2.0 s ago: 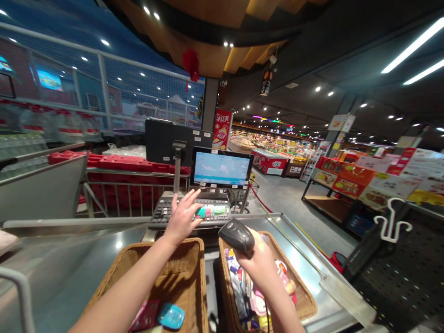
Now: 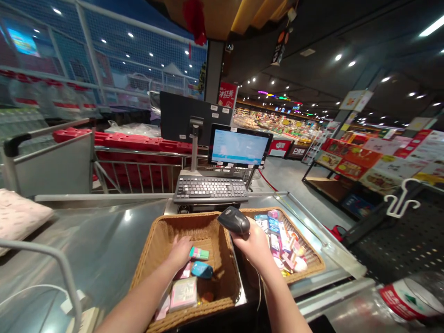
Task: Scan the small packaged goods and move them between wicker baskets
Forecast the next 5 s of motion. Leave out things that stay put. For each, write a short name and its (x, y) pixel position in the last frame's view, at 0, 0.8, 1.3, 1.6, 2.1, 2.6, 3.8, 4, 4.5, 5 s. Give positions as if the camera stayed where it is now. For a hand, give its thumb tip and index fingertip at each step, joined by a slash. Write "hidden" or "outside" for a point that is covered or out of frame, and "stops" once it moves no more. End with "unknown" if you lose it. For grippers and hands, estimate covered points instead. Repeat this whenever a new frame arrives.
black handheld barcode scanner: (234, 222) (293, 209) (296, 207) (298, 207) (298, 208) (288, 205) (264, 209) (264, 209) (260, 211) (252, 213)
white candy stick with purple ends: hidden hidden (267, 222) (268, 221) (269, 216) (262, 200) (242, 186) (240, 187) (236, 190) (224, 197)
left hand: (189, 256)/(195, 248) (258, 225)/(253, 223) (259, 228)/(257, 224) (258, 231)/(257, 226) (255, 222)/(256, 221) (243, 205)/(245, 204) (224, 193)/(227, 188) unknown
right hand: (236, 233)/(233, 223) (293, 217)/(291, 216) unknown

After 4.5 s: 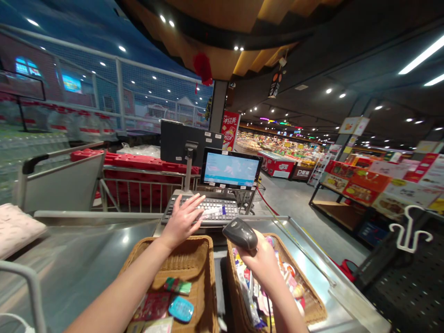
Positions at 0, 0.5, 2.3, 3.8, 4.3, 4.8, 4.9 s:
black handheld barcode scanner: (241, 236) (232, 238) (225, 248) (308, 247) (302, 244) (285, 236) (283, 236)
white candy stick with purple ends: (211, 212) (201, 218) (146, 306) (158, 288) stops
blue candy pack: hidden hidden hidden (269, 251) (255, 241) (243, 233) (240, 230)
left hand: (202, 218)/(206, 214) (190, 225)/(194, 221) (167, 285)/(168, 273) (271, 261)/(270, 249) (246, 243)/(248, 243) (233, 233)/(236, 232) (230, 231)/(234, 230)
right hand: (242, 246)/(238, 234) (233, 250)/(231, 235) (225, 260)/(224, 251) (310, 258)/(305, 251) (303, 255)/(298, 249) (287, 246)/(284, 243) (284, 246)/(280, 243)

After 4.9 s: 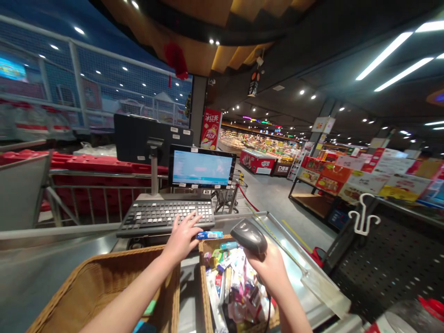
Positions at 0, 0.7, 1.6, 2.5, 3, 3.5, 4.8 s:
black handheld barcode scanner: (249, 238) (220, 234) (201, 245) (185, 255) (179, 260) (190, 256) (272, 244)
blue candy pack: (210, 235) (185, 213) (171, 215) (142, 256) (134, 329) outside outside
left hand: (198, 237)/(202, 235) (172, 216)/(179, 211) (158, 219)/(167, 213) (126, 259)/(137, 251) (125, 329)/(131, 323) outside (240, 269)/(241, 260)
right hand: (249, 250)/(246, 246) (219, 246)/(217, 231) (200, 260)/(198, 241) (183, 272)/(183, 256) (175, 275)/(176, 268) (187, 271)/(187, 267) (270, 256)/(268, 250)

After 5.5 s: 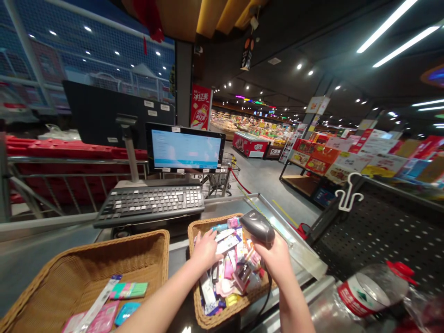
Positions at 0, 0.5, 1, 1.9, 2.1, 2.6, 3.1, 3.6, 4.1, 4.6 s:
black handheld barcode scanner: (257, 228) (254, 226) (244, 218) (197, 225) (196, 227) (187, 230) (174, 237) (162, 245) (148, 252) (151, 254)
white candy stick with purple ends: (226, 244) (226, 241) (205, 215) (159, 201) (157, 201) (141, 204) (119, 218) (95, 243) (85, 286) outside
left hand: (221, 255)/(219, 251) (219, 249)/(220, 246) (194, 220)/(194, 222) (150, 207)/(154, 206) (146, 208)/(150, 208) (133, 210)/(135, 210) (112, 225)/(116, 225) (89, 251)/(93, 251) (77, 295)/(86, 288) outside/(99, 316)
right hand: (255, 239)/(254, 233) (251, 238)/(250, 233) (239, 227)/(242, 222) (200, 238)/(195, 223) (198, 240)/(194, 222) (189, 246)/(185, 230) (175, 253)/(173, 234) (162, 262)/(160, 243) (144, 269)/(146, 255) (146, 271)/(148, 256)

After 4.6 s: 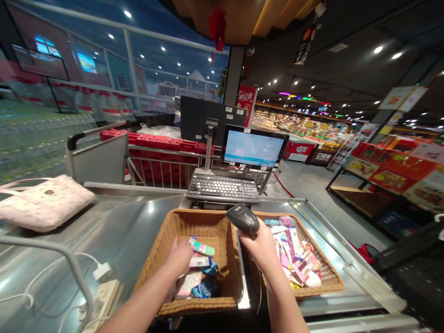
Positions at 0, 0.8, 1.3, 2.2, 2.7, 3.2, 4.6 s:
black handheld barcode scanner: (243, 220) (322, 227) (351, 227) (350, 228) (351, 228) (348, 227) (306, 213)
white candy stick with purple ends: hidden hidden hidden (295, 227) (298, 228) (300, 230) (270, 190)
left hand: (190, 263)/(195, 255) (275, 246)/(268, 231) (308, 246)/(297, 236) (292, 232)/(286, 233) (292, 233)/(287, 233) (289, 234)/(288, 235) (255, 193)/(257, 193)
right hand: (243, 230)/(241, 221) (319, 235)/(318, 231) (348, 235)/(347, 231) (348, 236)/(345, 231) (350, 237)/(346, 231) (346, 236)/(342, 230) (307, 221)/(303, 214)

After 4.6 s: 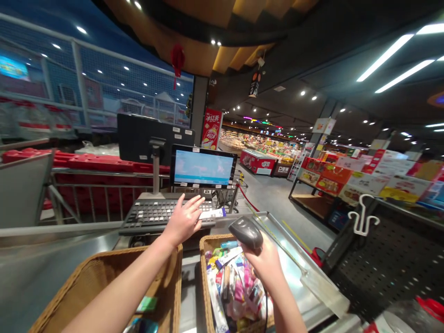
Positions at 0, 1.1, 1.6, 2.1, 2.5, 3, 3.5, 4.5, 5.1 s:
black handheld barcode scanner: (246, 234) (225, 239) (215, 241) (203, 244) (191, 250) (191, 256) (243, 254) (288, 249) (280, 243)
white candy stick with purple ends: (211, 214) (198, 212) (184, 219) (169, 239) (160, 265) (160, 289) (139, 286) stops
left hand: (200, 219)/(203, 218) (180, 218)/(184, 216) (163, 226)/(167, 225) (142, 249)/(145, 249) (132, 277)/(137, 275) (138, 295)/(144, 290) (182, 270)/(178, 276) (236, 262)/(240, 257) (230, 247)/(230, 253)
right hand: (247, 245)/(245, 235) (227, 253)/(224, 248) (216, 256)/(214, 244) (201, 258)/(202, 242) (190, 264)/(191, 246) (189, 271)/(190, 258) (237, 268)/(240, 262) (285, 260)/(284, 252) (277, 255)/(276, 245)

